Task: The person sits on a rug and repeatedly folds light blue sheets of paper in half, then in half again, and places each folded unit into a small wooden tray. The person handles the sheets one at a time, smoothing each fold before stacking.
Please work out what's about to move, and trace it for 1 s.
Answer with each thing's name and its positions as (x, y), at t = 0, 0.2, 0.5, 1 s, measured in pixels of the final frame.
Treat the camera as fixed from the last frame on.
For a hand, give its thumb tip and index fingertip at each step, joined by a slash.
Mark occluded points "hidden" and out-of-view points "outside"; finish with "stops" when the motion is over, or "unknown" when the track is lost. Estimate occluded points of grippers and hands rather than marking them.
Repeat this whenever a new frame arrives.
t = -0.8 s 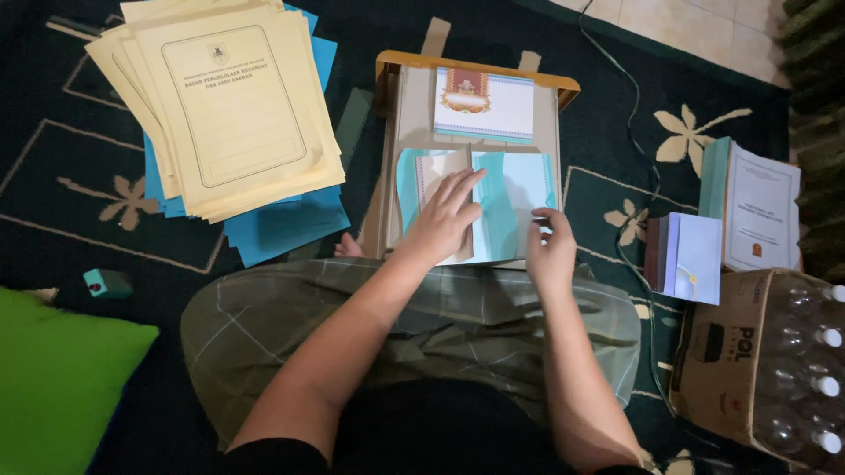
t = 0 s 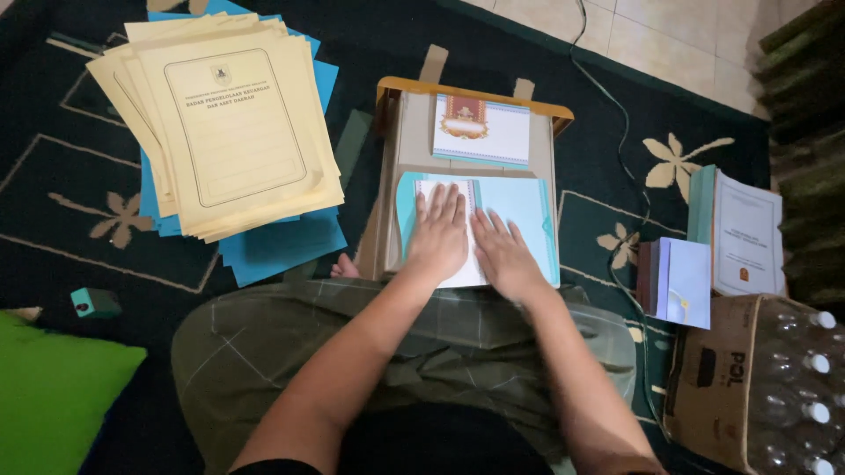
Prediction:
left hand: (461, 229)/(462, 197) (458, 224)/(459, 193) (460, 226)/(459, 193) (483, 288)/(492, 257)
right hand: (476, 249)/(474, 218) (473, 206)/(468, 178) (477, 269)/(475, 230) (528, 251)/(508, 236)

